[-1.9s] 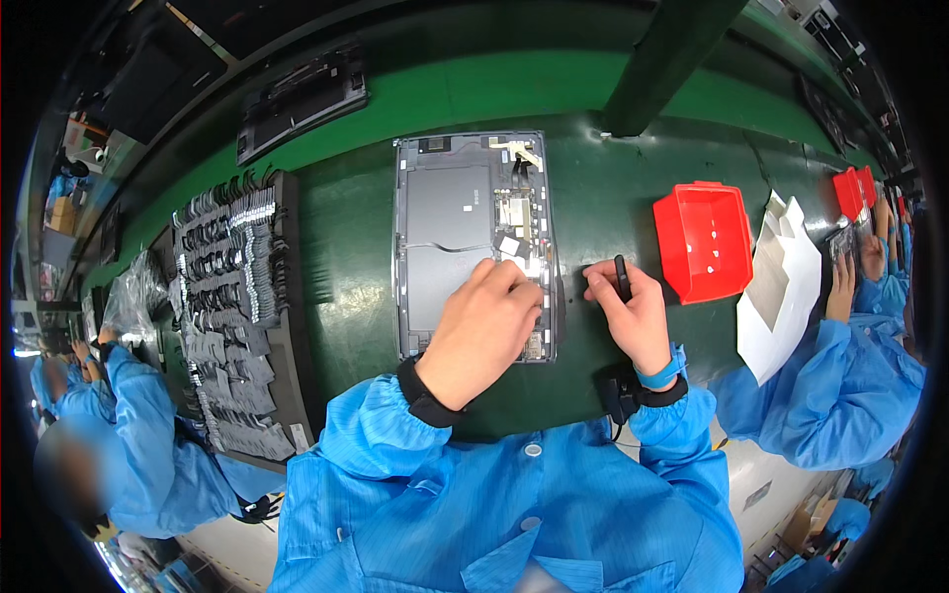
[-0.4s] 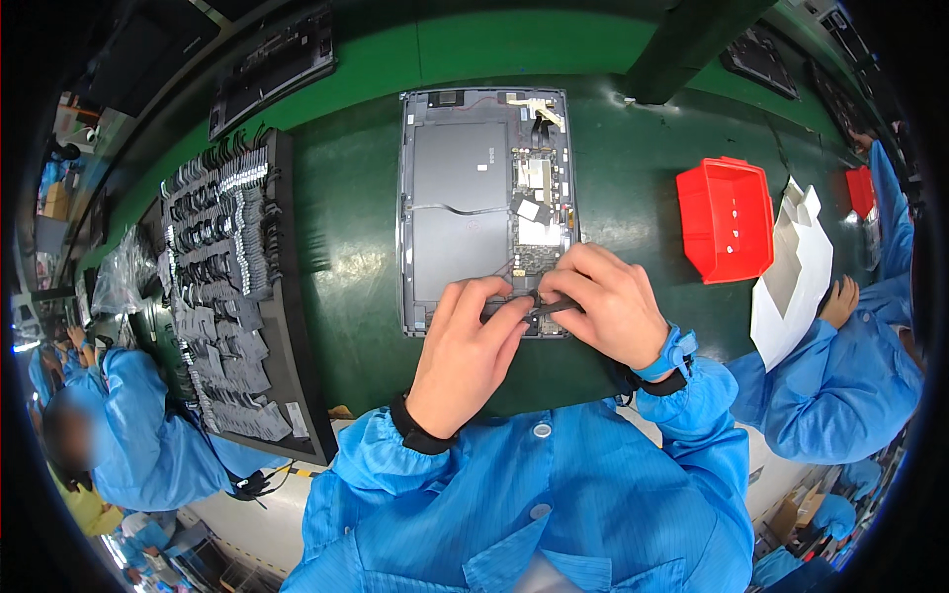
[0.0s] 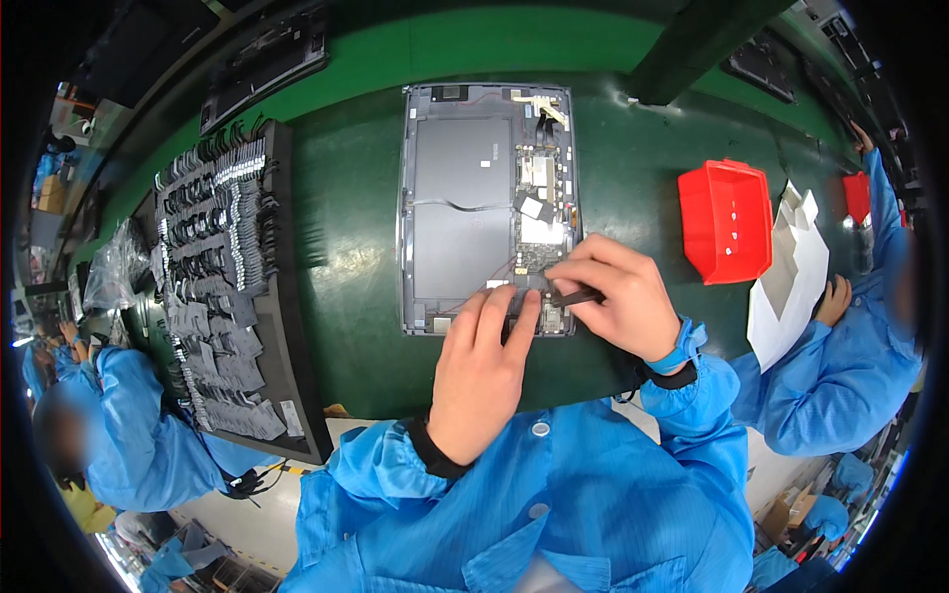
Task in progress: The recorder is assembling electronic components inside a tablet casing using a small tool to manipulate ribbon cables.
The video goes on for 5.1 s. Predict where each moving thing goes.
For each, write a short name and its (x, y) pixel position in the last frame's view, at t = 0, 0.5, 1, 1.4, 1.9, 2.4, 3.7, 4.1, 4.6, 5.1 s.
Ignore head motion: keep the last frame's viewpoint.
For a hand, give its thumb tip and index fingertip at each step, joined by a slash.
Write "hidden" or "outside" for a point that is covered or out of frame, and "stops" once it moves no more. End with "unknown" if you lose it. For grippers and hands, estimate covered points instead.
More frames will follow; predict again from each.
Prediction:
black tweezers: (575, 298) (643, 252) (625, 284) (628, 279) (621, 278) (612, 277) (654, 241) (650, 222) (654, 233) (621, 167)
small grey plate with ribbon cable: hidden hidden hidden hidden hidden hidden hidden (285, 410) (269, 370) (486, 125)
left hand: (516, 342)/(534, 298) (524, 339)/(534, 294) (521, 340)/(549, 288) (523, 341)/(548, 288) (512, 343)/(543, 294) (509, 340)/(542, 285) (270, 387)/(256, 367) (302, 412)/(279, 390) (265, 374)/(266, 358) (481, 113)/(502, 106)
right hand: (564, 303)/(556, 281) (604, 254)/(593, 243) (602, 283)/(592, 268) (602, 276)/(595, 265) (596, 279)/(589, 264) (593, 270)/(584, 262) (631, 238)/(619, 237) (626, 224)/(615, 226) (630, 230)/(617, 232) (603, 170)/(600, 164)

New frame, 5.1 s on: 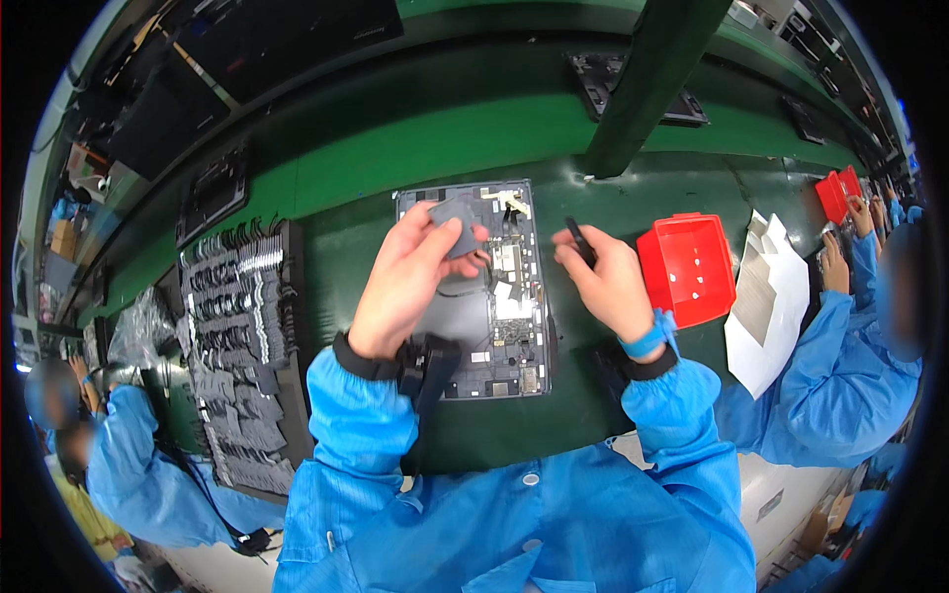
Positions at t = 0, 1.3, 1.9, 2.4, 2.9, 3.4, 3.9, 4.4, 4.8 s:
black tweezers: (580, 242) (527, 227) (541, 225) (532, 213) (557, 222) (591, 221) (563, 226) (545, 224) (550, 226)
small grey plate with ribbon cable: (457, 227) (496, 204) (502, 203) (503, 199) (502, 198) (510, 202) (493, 195) (495, 197) (487, 199)
left hand: (451, 218)/(469, 209) (491, 198)/(494, 183) (494, 202)/(500, 182) (496, 198)/(501, 180) (496, 198)/(502, 180) (514, 212)/(516, 187) (465, 230)/(467, 217) (477, 243)/(476, 235) (491, 245)/(486, 239)
right hand: (564, 247)/(563, 242) (526, 248)/(540, 219) (531, 247)/(545, 219) (538, 241)/(552, 226) (534, 242)/(552, 220) (575, 214)/(563, 221) (562, 222)/(554, 214) (534, 224)/(531, 216) (539, 223)/(536, 223)

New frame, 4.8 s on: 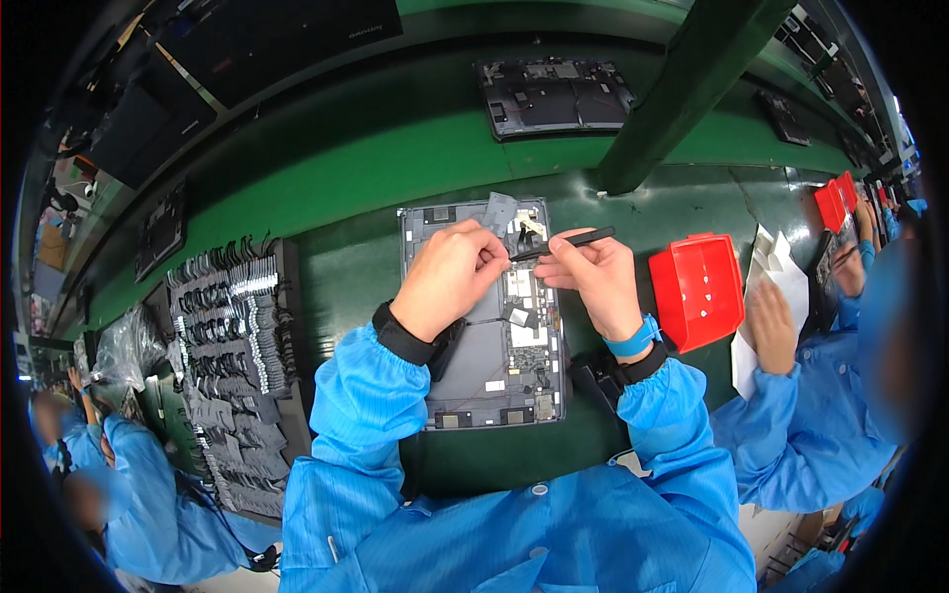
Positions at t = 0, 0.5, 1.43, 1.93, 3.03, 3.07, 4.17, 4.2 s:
black tweezers: (564, 243) (563, 246) (578, 249) (586, 251) (596, 262) stops
small grey plate with ribbon cable: (498, 213) (478, 214) (486, 222) (500, 222) (520, 222) (520, 222) (524, 230) (524, 230)
left hand: (502, 262)/(496, 256) (504, 270)/(498, 257) (507, 269)/(506, 257) (515, 271)/(517, 256) (519, 278)/(527, 263) (519, 278)/(527, 263) (517, 280)/(537, 261) (517, 280)/(537, 260)

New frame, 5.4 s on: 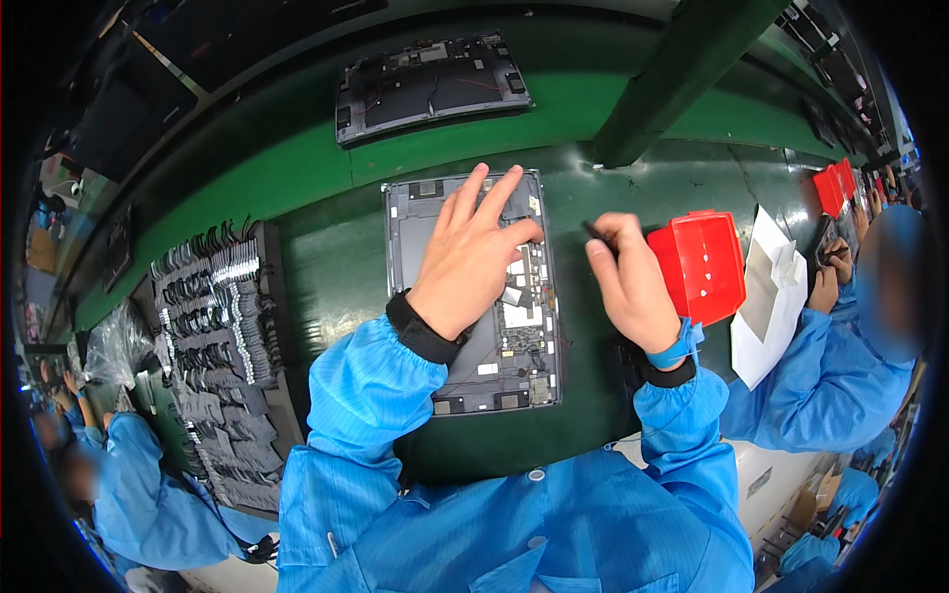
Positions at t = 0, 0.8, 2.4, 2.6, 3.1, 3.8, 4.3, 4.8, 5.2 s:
open grey tablet casing: (473, 289) (473, 289) (196, 186) (216, 162) (175, 206) stops
black tweezers: (599, 237) hidden (582, 264) (586, 269) (579, 269) (689, 288) (611, 324) (604, 377) (566, 393)
open grey tablet casing: (430, 87) (430, 87) (430, 87) (430, 87) (355, 94) (429, 196) (483, 340) stops
small grey plate with ribbon cable: hidden hidden hidden hidden (324, 359) (324, 359) (324, 359) (331, 363) (395, 348)
left hand: (512, 254)/(531, 235) (511, 253)/(533, 234) (192, 200)/(190, 204) (201, 167)/(185, 187) (279, 144)/(273, 149) (317, 106)/(321, 108) (370, 269)/(368, 257) (326, 371)/(321, 355) (468, 320)/(469, 285)
right hand: (595, 242)/(595, 227) (562, 253)/(553, 247) (552, 272)/(549, 265) (555, 273)/(552, 268) (551, 274)/(548, 275) (663, 260)/(654, 259) (581, 331)/(582, 315) (577, 375)/(572, 363) (555, 400)/(544, 378)

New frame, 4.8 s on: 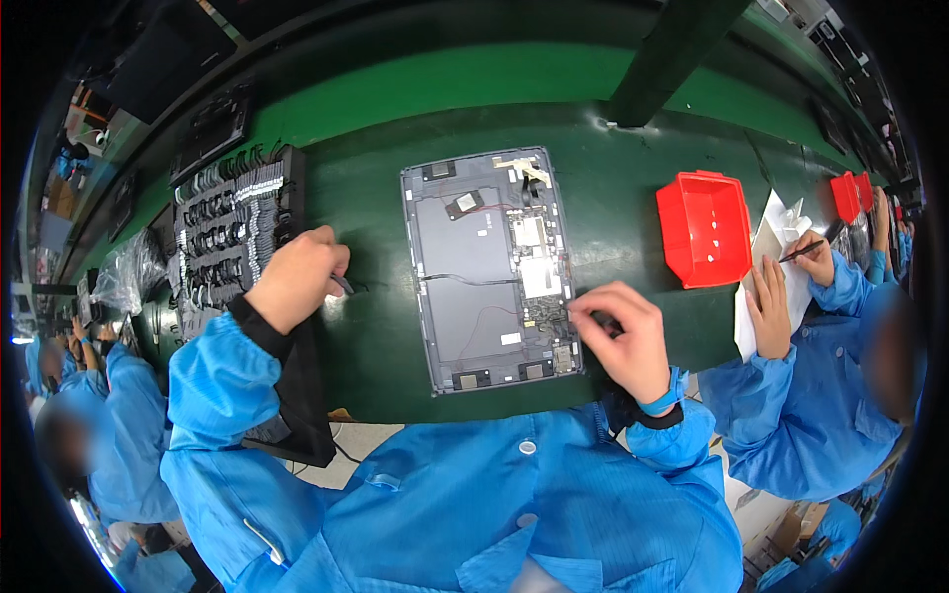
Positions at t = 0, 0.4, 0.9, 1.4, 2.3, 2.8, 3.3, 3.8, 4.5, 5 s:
black tweezers: (608, 323) (568, 337) (584, 341) (590, 343) (562, 365) (607, 339) (588, 366) (602, 361) (587, 371) (602, 364)
small grey plate with ribbon cable: (341, 283) (401, 272) (497, 256) stops
left hand: (335, 294)/(332, 275) (480, 248)/(484, 215) (549, 330)/(543, 329) (546, 340)/(538, 336) (523, 375)/(543, 349) (523, 377)/(545, 344) (526, 373)/(544, 336) (527, 370)/(542, 336) unknown
right hand: (581, 317)/(577, 304) (557, 344)/(548, 317) (554, 347)/(569, 328) (576, 343)/(559, 322) (574, 349)/(560, 339) (581, 329)/(572, 310) (572, 356)/(562, 330) (580, 352)/(566, 323) (583, 363)/(563, 334) (579, 346)/(577, 327)

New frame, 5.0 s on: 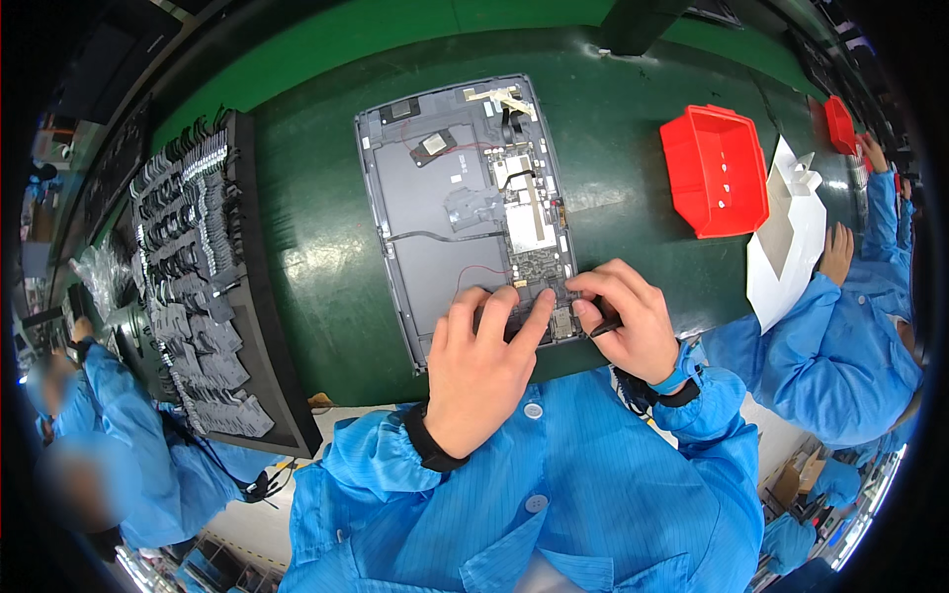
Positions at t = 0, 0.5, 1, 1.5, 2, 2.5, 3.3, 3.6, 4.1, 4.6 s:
black tweezers: (605, 326) (586, 317) (597, 306) (590, 312) (596, 304) (597, 301) (598, 196) (579, 141) (561, 138) (617, 116)
small grey plate with ribbon cable: (473, 206) (473, 206) (473, 206) (473, 206) (473, 206) (473, 206) (470, 204) (462, 188) (481, 114) (484, 97)
left hand: (515, 343)/(549, 297) (514, 331)/(512, 288) (515, 333)/(509, 288) (516, 333)/(515, 296) (517, 334)/(516, 297) unknown
right hand: (577, 305)/(574, 284) (584, 316)/(568, 287) (586, 329)/(553, 295) (583, 327)/(555, 292) (582, 327)/(553, 296) (578, 322)/(556, 300) (581, 197)/(575, 176) (561, 144)/(559, 129) (537, 161)/(547, 125) (602, 106)/(584, 119)

